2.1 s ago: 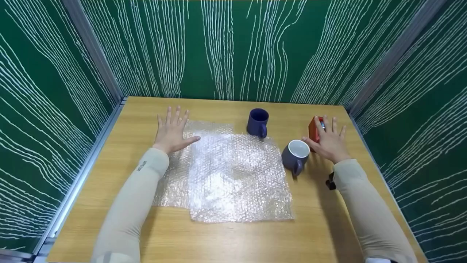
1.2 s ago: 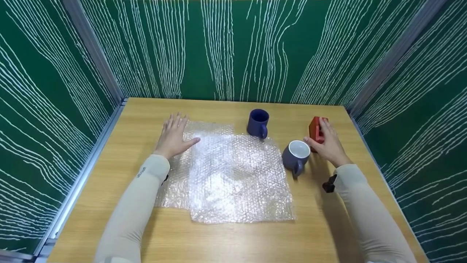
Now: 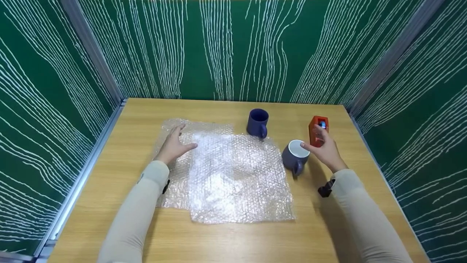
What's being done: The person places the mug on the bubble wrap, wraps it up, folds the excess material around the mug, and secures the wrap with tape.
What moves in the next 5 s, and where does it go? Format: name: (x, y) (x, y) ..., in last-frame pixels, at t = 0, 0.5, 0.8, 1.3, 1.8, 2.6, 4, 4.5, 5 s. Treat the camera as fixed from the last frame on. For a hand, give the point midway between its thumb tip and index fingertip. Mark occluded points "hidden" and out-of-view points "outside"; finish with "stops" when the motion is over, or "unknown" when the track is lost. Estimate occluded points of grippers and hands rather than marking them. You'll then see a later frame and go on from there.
grey mug with white interior: (296, 156) (296, 156) (296, 156) (296, 156) (295, 155) (295, 156) (285, 150) (275, 152) (265, 152)
left hand: (200, 132) (202, 137) (203, 139) (204, 143) (203, 147) (209, 151) stops
right hand: (318, 131) (313, 136) (311, 140) (309, 145) (308, 149) (307, 149) (298, 143) (287, 145) (277, 146)

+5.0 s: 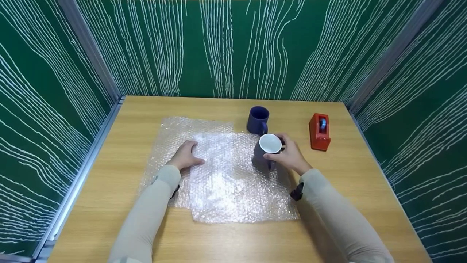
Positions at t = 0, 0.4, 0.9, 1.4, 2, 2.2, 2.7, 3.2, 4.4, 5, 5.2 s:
grey mug with white interior: (266, 150) (260, 152) (252, 154) (246, 157) (243, 160) (243, 160) (243, 160) (244, 160) (250, 160) stops
left hand: (210, 151) (210, 151) (210, 151) (210, 150) (210, 151) (210, 151) (210, 150) (211, 145) (222, 132) (229, 131) (232, 132)
right hand: (278, 144) (271, 146) (263, 150) (257, 151) (253, 156) (253, 156) (253, 155) (254, 155) (261, 155) stops

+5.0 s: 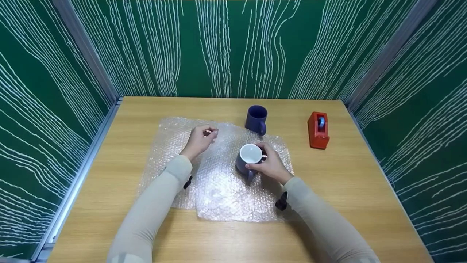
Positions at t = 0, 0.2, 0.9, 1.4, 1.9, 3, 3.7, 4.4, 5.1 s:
left hand: (227, 131) (230, 132) (245, 139) (253, 146) (260, 157) (262, 168) (260, 167) (256, 147) (253, 144)
right hand: (259, 154) (259, 154) (264, 151) (274, 140) (278, 134) (266, 135) (263, 143) stops

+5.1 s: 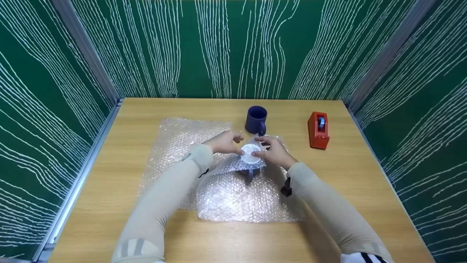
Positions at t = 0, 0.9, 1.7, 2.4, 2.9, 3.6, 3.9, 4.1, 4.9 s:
right hand: (263, 145) (276, 148) (281, 168) (294, 186) (300, 187) (296, 185) (292, 177) (290, 173) (284, 159)

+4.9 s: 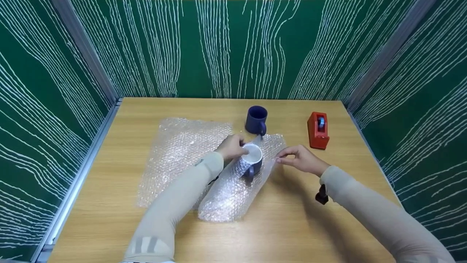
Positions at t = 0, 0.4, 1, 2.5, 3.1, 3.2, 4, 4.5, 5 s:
left hand: (254, 148) (256, 149) (253, 142) (246, 143) (243, 144) (243, 144) (246, 146) (251, 146) (256, 148)
right hand: (285, 159) (281, 153) (275, 146) (263, 142) (262, 151) (261, 152) (259, 160) (261, 162) (263, 165)

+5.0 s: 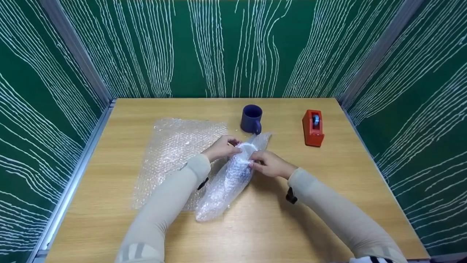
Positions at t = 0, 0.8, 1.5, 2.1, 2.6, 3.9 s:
clear bubble wrap sheet: (232, 179) (237, 183) (238, 186) (237, 186) (237, 186) (231, 184)
right hand: (259, 164) (262, 151) (262, 147) (259, 148) (260, 149) (266, 150)

